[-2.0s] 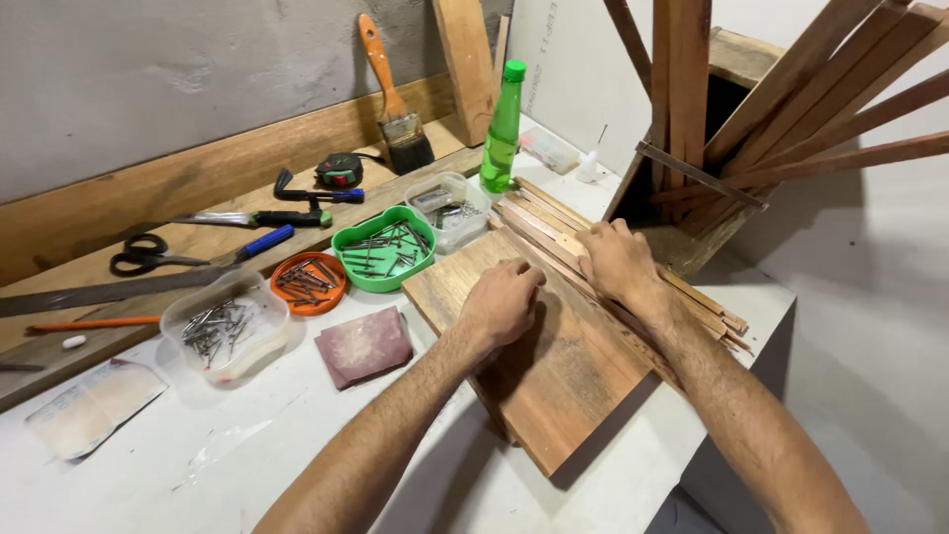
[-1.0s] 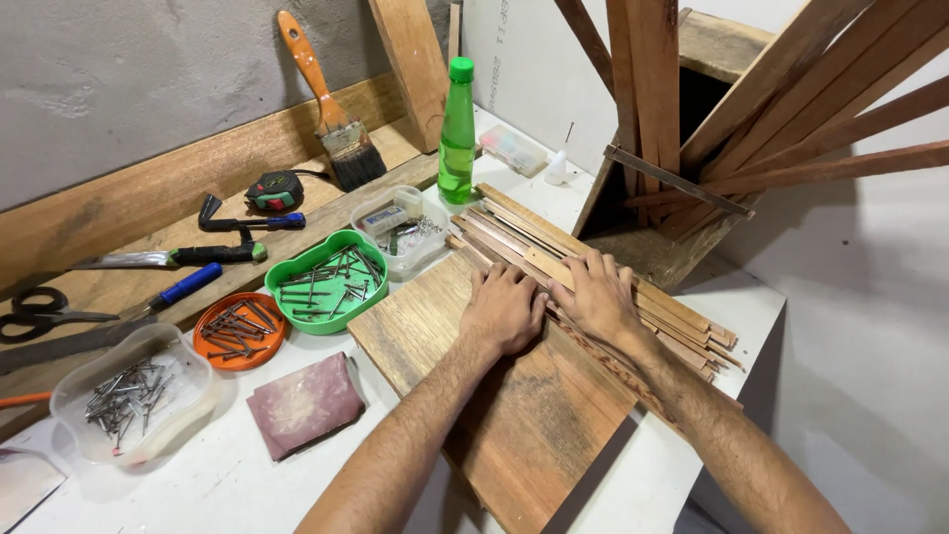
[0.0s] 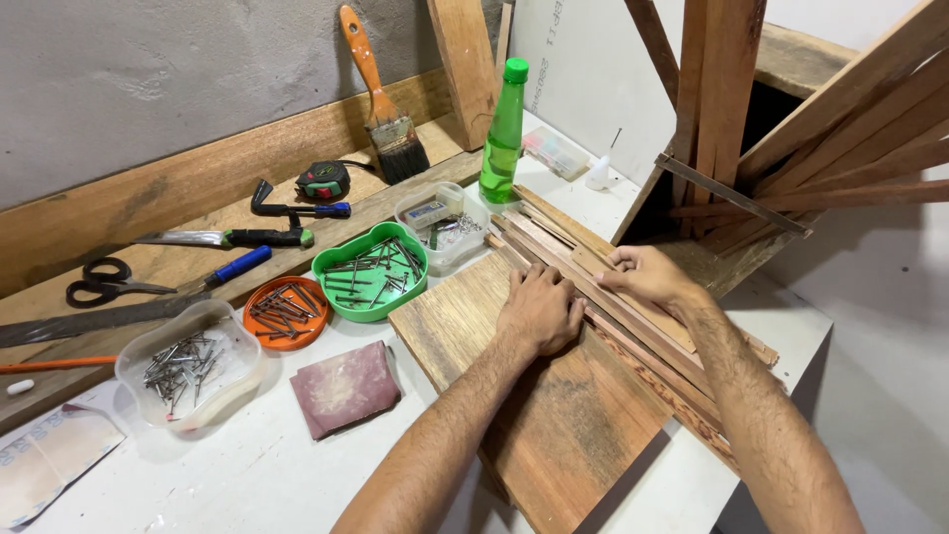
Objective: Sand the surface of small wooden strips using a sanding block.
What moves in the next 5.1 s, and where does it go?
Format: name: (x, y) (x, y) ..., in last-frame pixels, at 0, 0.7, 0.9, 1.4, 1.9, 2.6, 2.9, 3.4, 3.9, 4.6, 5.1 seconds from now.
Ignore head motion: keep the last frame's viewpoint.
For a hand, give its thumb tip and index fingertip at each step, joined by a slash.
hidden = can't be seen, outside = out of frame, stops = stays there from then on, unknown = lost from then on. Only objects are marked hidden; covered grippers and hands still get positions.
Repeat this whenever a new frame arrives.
thin reddish-brown wooden strip: hidden hidden hidden hidden hidden hidden hidden (580, 287) (558, 275) (425, 325) (159, 514)
short pale flat wooden slat: (641, 306) (626, 310) (633, 316) (638, 306) (638, 316) (622, 321) stops
left hand: (583, 302)/(567, 297) (584, 303)/(566, 294) (583, 304)/(567, 295) (584, 302)/(573, 277) (585, 303)/(584, 274) (581, 299)/(571, 241) (564, 282)/(543, 226) (564, 268)/(548, 240) (534, 278)/(526, 235) (320, 372)/(292, 353) outside
right hand: (596, 279)/(601, 279) (584, 287)/(593, 271) (591, 287)/(590, 272) (611, 272)/(604, 259) (609, 270)/(606, 267) (615, 273)/(606, 263) (616, 271)/(606, 248) (609, 296)/(615, 302) (597, 291)/(598, 288) (401, 328)/(434, 319) outside/(173, 495)

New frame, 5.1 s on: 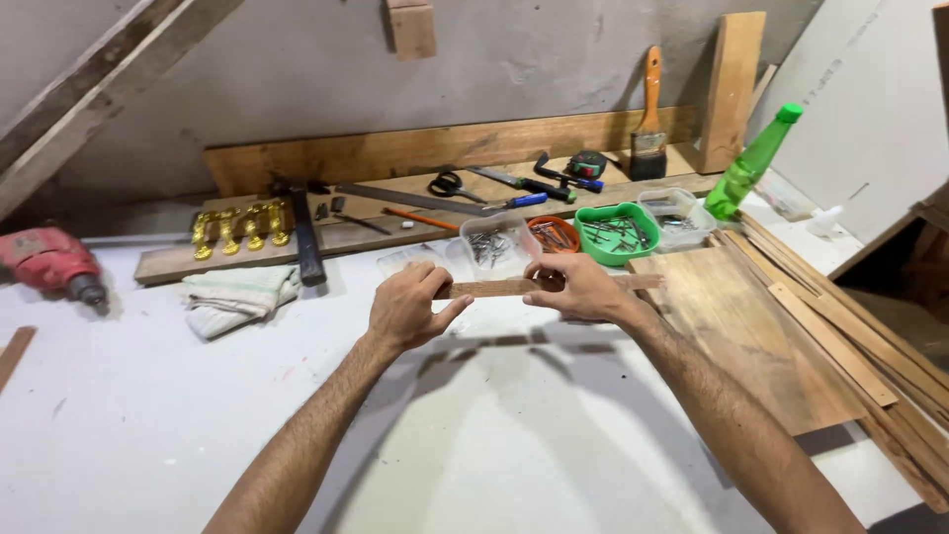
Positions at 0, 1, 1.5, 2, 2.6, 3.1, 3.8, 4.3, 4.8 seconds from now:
thin reddish-brown wooden strip: (526, 286) (413, 344) stops
folded maroon sandpaper with pale backing: (403, 263) (403, 263) (415, 264) (412, 253) (450, 279) (506, 320) (546, 316) (519, 322) (496, 327)
left hand: (470, 301)/(441, 292) (411, 327)/(405, 311) (390, 283)/(394, 280) (384, 244)/(375, 227) (436, 297)/(438, 283) (440, 341)/(435, 337) (440, 344)/(434, 339) (438, 332)/(438, 328) (438, 336)/(437, 329)
right hand: (526, 301)/(531, 282) (442, 330)/(442, 314) (434, 288)/(424, 269) (418, 250)/(417, 246) (445, 280)/(440, 278) (491, 331)/(484, 319) (534, 324)/(524, 311) (505, 336)/(496, 317) (478, 340)/(474, 324)

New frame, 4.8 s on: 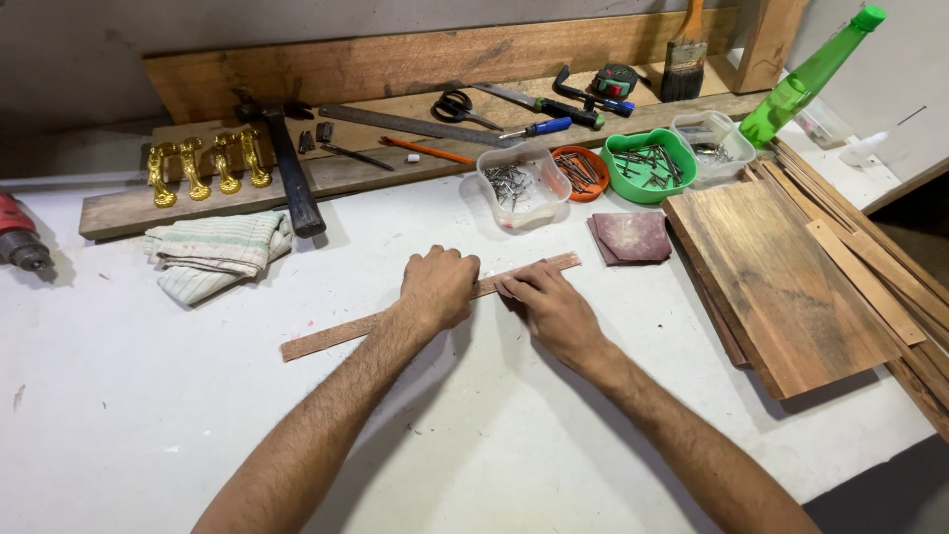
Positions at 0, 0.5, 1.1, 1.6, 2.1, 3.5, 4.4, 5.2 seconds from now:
thin reddish-brown wooden strip: (437, 300) (437, 300) (436, 301) (438, 299) (435, 299) (428, 301) (415, 308) (405, 310)
folded maroon sandpaper with pale backing: (522, 280) (523, 279) (545, 275) (560, 269) (551, 269) (478, 279) (407, 301) (352, 318)
left hand: (461, 295)/(458, 286) (466, 290)/(464, 286) (475, 295)/(473, 276) (473, 292)/(470, 286) (459, 292)/(461, 285) (427, 306)/(422, 300) (324, 349)/(317, 348) (307, 348)/(291, 346)
right hand: (509, 300)/(504, 282) (511, 298)/(502, 279) (533, 296)/(526, 274) (550, 288)/(539, 273) (545, 286)/(531, 272) (484, 305)/(458, 290) (421, 334)/(398, 319) (368, 345)/(340, 327)

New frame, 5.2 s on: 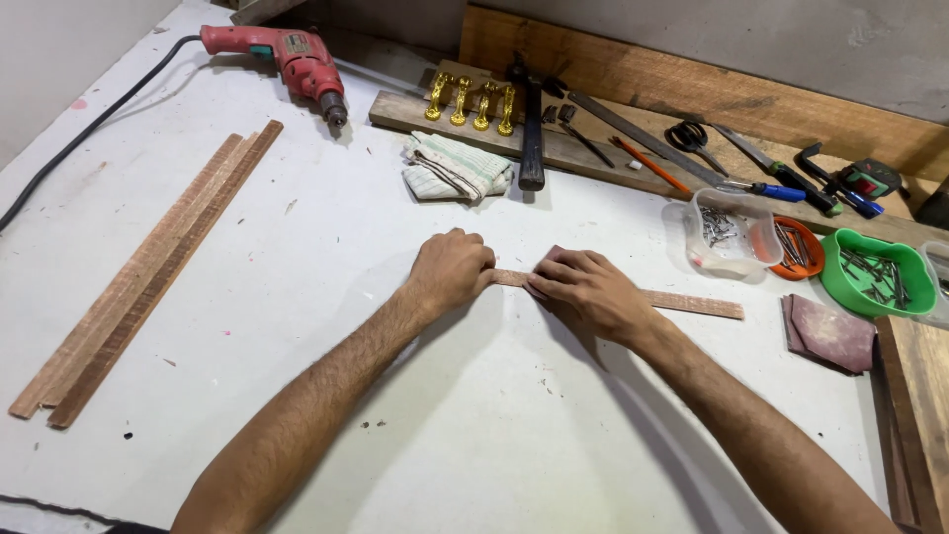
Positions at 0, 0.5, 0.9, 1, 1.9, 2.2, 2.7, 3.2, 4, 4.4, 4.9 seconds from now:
thin reddish-brown wooden strip: (586, 289) (576, 289) (574, 287) (572, 286) (564, 277) (564, 273) (563, 273) (565, 272) (580, 276) (592, 272) (601, 274)
folded maroon sandpaper with pale backing: (552, 271) (498, 267) (527, 264) (526, 265) (488, 261) (488, 256) (470, 255) (482, 257) (626, 276) (637, 275) (733, 290)
left hand: (497, 279)/(484, 271) (466, 279)/(457, 255) (448, 271)/(439, 264) (444, 268)/(438, 265) (439, 269)/(431, 261) (438, 267)/(430, 263) (427, 261)/(436, 269) (429, 273)/(424, 278) (462, 282)/(455, 272) (594, 273)/(594, 269) (593, 267)/(591, 276)
right hand: (544, 302)/(528, 276) (497, 294)/(475, 272) (533, 297)/(503, 281) (527, 299)/(501, 280) (487, 297)/(466, 275) (499, 290)/(471, 272) (482, 281)/(450, 263) (481, 297)/(461, 275) (627, 306)/(609, 284) (618, 301)/(615, 274) (723, 309)/(713, 283)

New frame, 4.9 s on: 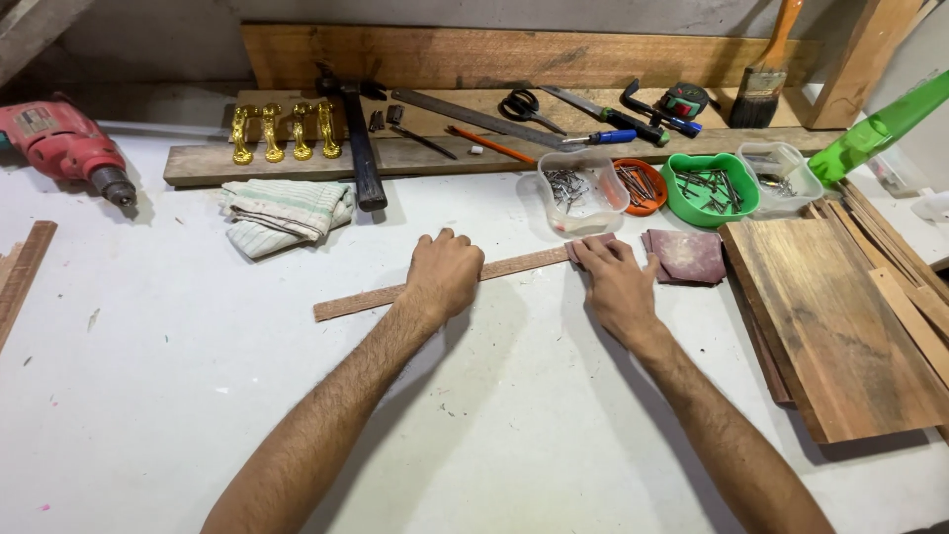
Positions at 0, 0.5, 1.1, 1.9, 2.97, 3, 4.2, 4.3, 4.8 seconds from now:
thin reddish-brown wooden strip: (469, 274) (465, 275) (470, 272) (399, 251) (388, 273) (390, 274) (398, 278) (392, 275) (389, 278)
folded maroon sandpaper with pale backing: (593, 249) (588, 255) (553, 253) (533, 177) (448, 231) (449, 231) (444, 245) (464, 226) (466, 228)
left hand: (459, 271)/(460, 280) (459, 273)/(464, 265) (498, 274)/(485, 267) (429, 243)/(422, 236) (403, 263)/(402, 255) (406, 263)/(406, 256) (402, 274)/(411, 261) (394, 279)/(403, 264) (392, 279)/(397, 267)
right hand: (589, 269)/(575, 248) (592, 276)/(567, 250) (564, 284)/(523, 253) (530, 202)/(503, 170) (467, 259)/(426, 230) (462, 266)/(420, 237) (459, 274)/(417, 257) (480, 248)/(439, 232) (485, 254)/(443, 234)

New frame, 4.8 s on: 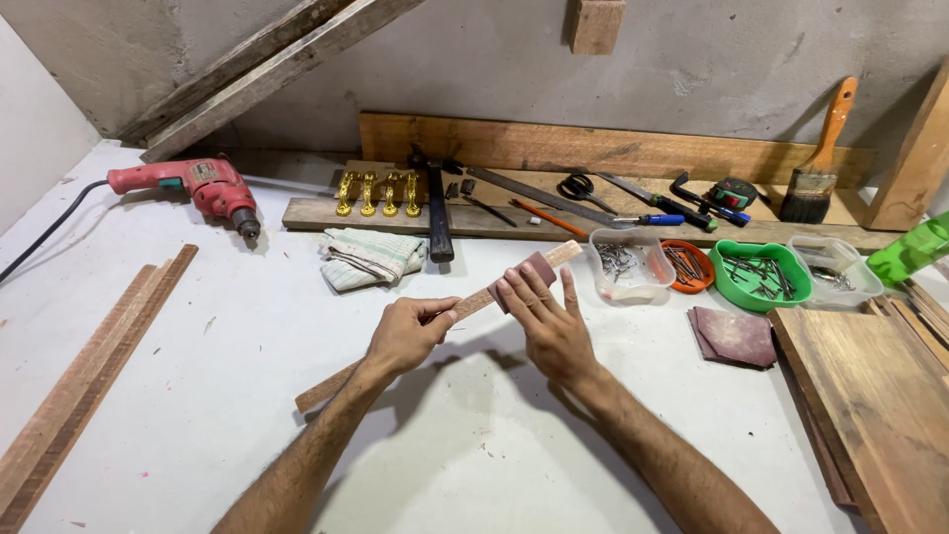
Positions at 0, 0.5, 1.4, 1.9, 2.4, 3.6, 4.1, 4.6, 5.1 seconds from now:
thin reddish-brown wooden strip: (451, 316) (442, 319) (436, 321) (421, 324) (405, 332) (454, 301) (515, 344) (537, 367) (529, 346)
folded maroon sandpaper with pale backing: (522, 280) (515, 284) (554, 269) (552, 280) (552, 296) (542, 302) (529, 322) (558, 353) (530, 332)
left hand: (453, 317)/(458, 308) (445, 320)/(449, 311) (441, 322)/(443, 314) (432, 323)/(434, 317) (418, 330)/(422, 324) (455, 295)/(459, 288) (512, 330)/(511, 327) (471, 345)/(473, 306) (450, 389)/(442, 382)
right hand: (537, 305)/(502, 283) (525, 310)/(493, 286) (552, 291)/(532, 264) (566, 302)/(527, 299) (568, 318)/(530, 317) (551, 282)/(542, 256) (514, 296)/(506, 305) (544, 369)/(547, 362) (509, 356)/(503, 346)

